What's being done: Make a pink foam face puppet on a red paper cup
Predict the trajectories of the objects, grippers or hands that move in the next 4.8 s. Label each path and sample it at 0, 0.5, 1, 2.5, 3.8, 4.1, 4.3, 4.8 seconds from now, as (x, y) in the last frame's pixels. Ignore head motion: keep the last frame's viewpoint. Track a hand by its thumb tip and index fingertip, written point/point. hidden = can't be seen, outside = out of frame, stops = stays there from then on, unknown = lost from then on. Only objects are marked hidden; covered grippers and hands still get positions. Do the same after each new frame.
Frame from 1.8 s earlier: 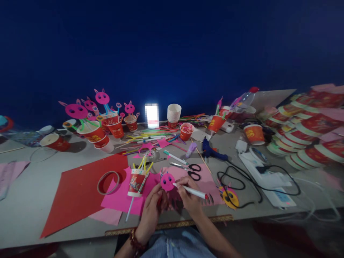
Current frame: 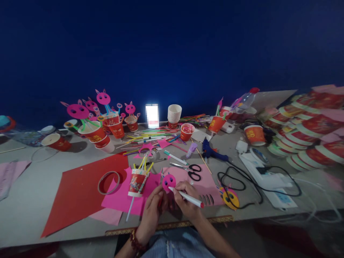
pink foam bunny face: (169, 183) (169, 183) (169, 183) (168, 183) (170, 183) (170, 183) (159, 176) (156, 172)
white marker with red end: (187, 197) (187, 197) (187, 198) (193, 194) (184, 203) (182, 202) (181, 205) (181, 210)
right hand: (176, 188)/(177, 194) (176, 188)/(177, 194) (177, 189)/(177, 196) (182, 185)/(182, 191) (170, 200)/(174, 207) (165, 202)/(171, 208) (167, 200)/(169, 208) (168, 200)/(169, 209)

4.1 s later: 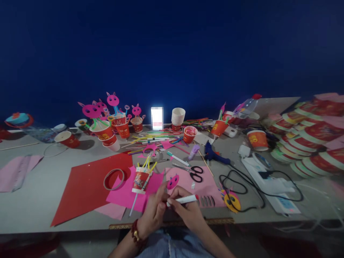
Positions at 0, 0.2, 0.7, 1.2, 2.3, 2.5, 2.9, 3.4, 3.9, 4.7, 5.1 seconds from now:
pink foam bunny face: (173, 182) (162, 174) (159, 170) (139, 164) (152, 186) (152, 188) (169, 177) (178, 171) (184, 173) (175, 185) (177, 170)
white marker with red end: (184, 200) (182, 204) (183, 207) (197, 187) (172, 151) stops
red marker cap: (163, 205) (161, 204) (162, 206) (173, 178) hidden hidden hidden hidden hidden hidden hidden
red paper cup with yellow straws: (141, 181) (141, 181) (141, 181) (141, 181) (141, 181) (141, 181) (141, 179) (145, 187) (160, 198) (159, 191) (162, 195)
left hand: (164, 201)/(166, 187) (155, 189)/(167, 190) (153, 187)/(168, 180) (138, 178)/(145, 172) unknown
right hand: (168, 198)/(173, 205) (169, 196)/(171, 205) (170, 196)/(171, 205) (181, 176)/(178, 183) (159, 180)/(162, 183) (164, 189)/(166, 194) (176, 178)/(178, 180) (184, 176)/(186, 177) (191, 176)/(192, 176) (191, 188)/(186, 188) (186, 170)/(187, 172)

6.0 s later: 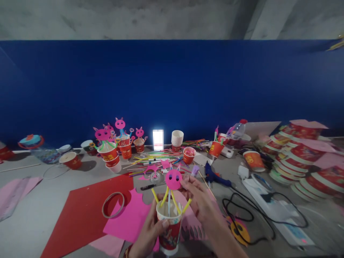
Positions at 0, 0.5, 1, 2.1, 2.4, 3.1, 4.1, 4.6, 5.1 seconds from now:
pink foam bunny face: (174, 179) (172, 181) (172, 180) (171, 182) (173, 183) (175, 188) (178, 190) (180, 193) (180, 193)
red paper cup with yellow straws: (170, 229) (170, 231) (170, 231) (170, 232) (170, 232) (171, 234) (172, 236) stops
left hand: (165, 220)/(167, 197) (166, 219)/(167, 195) (166, 219)/(167, 195) (165, 220)/(167, 197) (166, 222)/(167, 199) (168, 232)/(170, 200) (170, 238)/(171, 202) (171, 243)/(168, 202) (170, 243)/(168, 201)
right hand: (181, 181)/(184, 183) (179, 182)/(181, 183) (178, 182)/(181, 185) (178, 183)/(183, 188) (177, 185)/(181, 185) (179, 190)/(181, 188) (178, 191)/(184, 189) (181, 195)/(190, 195) (180, 195)/(189, 194)

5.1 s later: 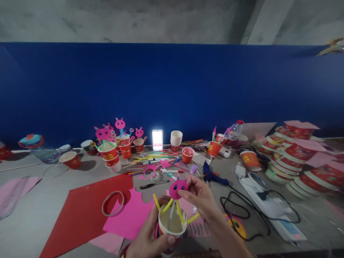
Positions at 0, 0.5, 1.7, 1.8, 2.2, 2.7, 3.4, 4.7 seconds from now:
pink foam bunny face: (178, 189) (178, 189) (188, 230) (188, 231) (187, 230) (186, 229) (179, 191) (180, 189)
red paper cup with yellow straws: (172, 231) (172, 230) (167, 221) (167, 222) (167, 222) (167, 224) (170, 234) (169, 233)
left hand: (169, 237)/(167, 198) (169, 235)/(169, 200) (167, 233)/(169, 209) (166, 234)/(170, 210) (164, 234)/(172, 210) (165, 236)/(172, 211) (170, 229)/(173, 210) (171, 224)/(173, 207)
right hand: (179, 191)/(187, 190) (178, 190)/(186, 190) (193, 230)/(191, 226) (192, 230)/(190, 227) (191, 231)/(189, 229) (191, 231)/(188, 229) (175, 192)/(185, 192) (177, 189)/(178, 188)

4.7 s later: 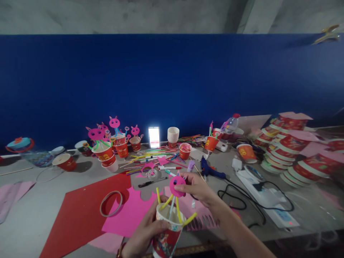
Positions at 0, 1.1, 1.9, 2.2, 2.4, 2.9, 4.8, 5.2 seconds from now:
pink foam bunny face: (178, 186) (171, 186) (161, 171) (162, 170) (163, 171) (163, 172) (162, 172) (168, 168)
red paper cup with yellow straws: (167, 231) (164, 231) (158, 204) (161, 204) (162, 203) (164, 204) (166, 207) (164, 195)
left hand: (169, 222)/(171, 205) (159, 196)/(165, 193) (160, 175)/(158, 173) (161, 174)/(161, 175) (162, 175)/(162, 172) (163, 174)/(164, 172) (160, 178)/(158, 167) (170, 195)/(166, 177)
right hand: (174, 187)/(175, 185) (167, 188)/(168, 185) (160, 180)/(162, 175) (162, 178)/(162, 174) (163, 178)/(164, 175) (164, 179)/(164, 177) (164, 179)/(165, 178) (167, 175)/(167, 175)

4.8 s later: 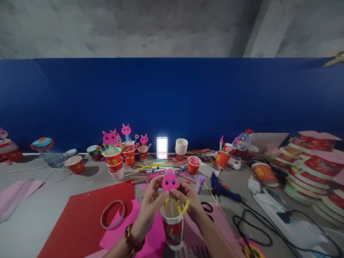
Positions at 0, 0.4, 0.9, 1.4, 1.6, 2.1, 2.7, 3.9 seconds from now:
pink foam bunny face: (170, 183) (176, 178) (164, 176) (164, 184) (164, 185) (167, 186) (170, 189) (170, 190)
red paper cup with yellow straws: (173, 224) (171, 209) (163, 230) (152, 235) (152, 234) (155, 236) (158, 240) (159, 241)
blue hot glue gun: (223, 191) (223, 191) (223, 191) (219, 187) (222, 186) (241, 181) (201, 215) (198, 214)
left hand: (168, 188)/(166, 176) (177, 210)/(174, 187) (153, 200)/(159, 183) (147, 216)/(156, 208) (146, 214)/(154, 207) (152, 204)/(162, 196) (156, 210)/(165, 197) (156, 211)/(164, 196)
right hand: (171, 190)/(172, 190) (175, 186)/(175, 186) (188, 196)/(184, 190) (227, 194)/(221, 186) (225, 189)/(223, 185) (230, 187)/(226, 191) (199, 224)/(200, 222) (198, 226)/(199, 222)

